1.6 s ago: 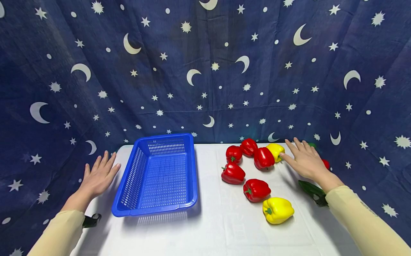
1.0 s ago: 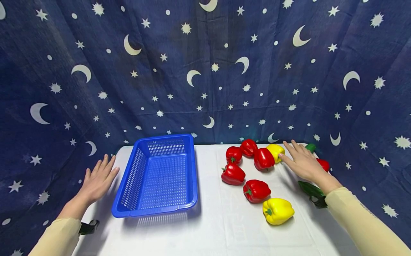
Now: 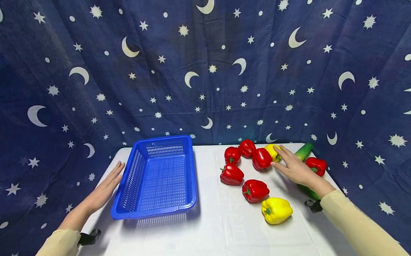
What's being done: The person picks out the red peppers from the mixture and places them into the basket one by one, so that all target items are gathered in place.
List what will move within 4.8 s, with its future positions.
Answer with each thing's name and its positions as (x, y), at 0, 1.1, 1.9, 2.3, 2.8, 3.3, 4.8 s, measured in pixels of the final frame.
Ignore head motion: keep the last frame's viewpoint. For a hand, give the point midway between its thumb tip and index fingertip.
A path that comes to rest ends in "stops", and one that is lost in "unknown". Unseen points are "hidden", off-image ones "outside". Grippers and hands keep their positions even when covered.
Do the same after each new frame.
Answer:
red bell pepper: (261, 159) (261, 159) (261, 159) (261, 159) (260, 165) stops
left hand: (122, 170) (123, 182) (122, 185) stops
right hand: (276, 156) (266, 160) (266, 156) (264, 158) (262, 163) (263, 165) (265, 167)

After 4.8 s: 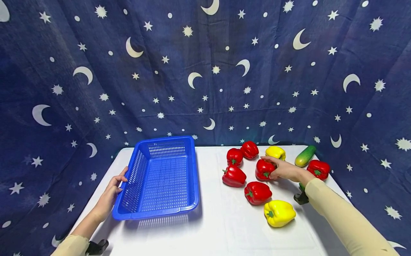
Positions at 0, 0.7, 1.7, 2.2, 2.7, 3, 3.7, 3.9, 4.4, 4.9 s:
red bell pepper: (265, 169) (265, 170) (265, 169) (261, 160) (256, 153) (252, 149) (233, 140) (226, 138) (209, 137) (190, 139)
right hand: (268, 168) (268, 168) (267, 165) (264, 158) (259, 152) (254, 147) (235, 139) (229, 136) (211, 135) (191, 137)

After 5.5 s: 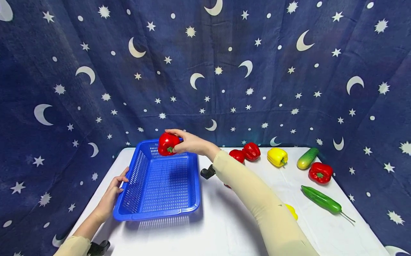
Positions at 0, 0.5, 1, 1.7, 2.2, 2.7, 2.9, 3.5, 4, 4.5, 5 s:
red bell pepper: (169, 144) (158, 147) (157, 150) (156, 160) (156, 162) (156, 163) stops
right hand: (170, 142) (159, 145) (157, 149) (156, 158) (157, 161) (157, 161) (157, 160) (159, 159) (162, 152) (181, 145) (204, 148)

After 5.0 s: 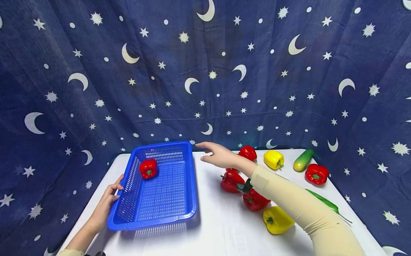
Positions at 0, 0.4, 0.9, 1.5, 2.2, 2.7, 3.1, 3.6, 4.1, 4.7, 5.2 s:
red bell pepper: (256, 199) (256, 199) (256, 199) (256, 199) (256, 199) (256, 199) (256, 199) (256, 199) (257, 194) (259, 189) (259, 190)
right hand: (199, 152) (216, 157) (230, 162) (244, 171) (251, 183) (258, 187) (258, 192) (257, 197) (260, 191) (261, 184) (262, 186)

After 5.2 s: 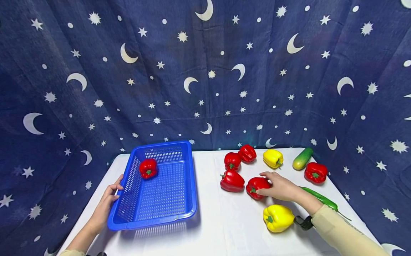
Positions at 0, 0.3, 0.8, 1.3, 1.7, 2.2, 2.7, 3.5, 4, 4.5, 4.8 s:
red bell pepper: (258, 188) (258, 188) (259, 188) (259, 188) (259, 188) (259, 187) (260, 187) (259, 187) (259, 188) (260, 185) (261, 179)
right hand: (261, 185) (260, 185) (260, 186) (261, 186) (262, 186) (264, 187) (263, 187) (263, 188) (263, 187) (264, 183) (264, 177)

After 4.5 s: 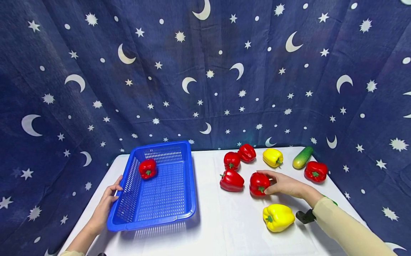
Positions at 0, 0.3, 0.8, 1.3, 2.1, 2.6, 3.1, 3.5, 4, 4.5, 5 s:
red bell pepper: (259, 184) (260, 178) (254, 168) (241, 159) (209, 157) (195, 154) (182, 153) (173, 150) (163, 143) (157, 147) (157, 153)
right hand: (263, 183) (264, 177) (258, 166) (243, 157) (212, 155) (197, 152) (184, 150) (175, 148) (165, 142) (159, 145) (158, 152)

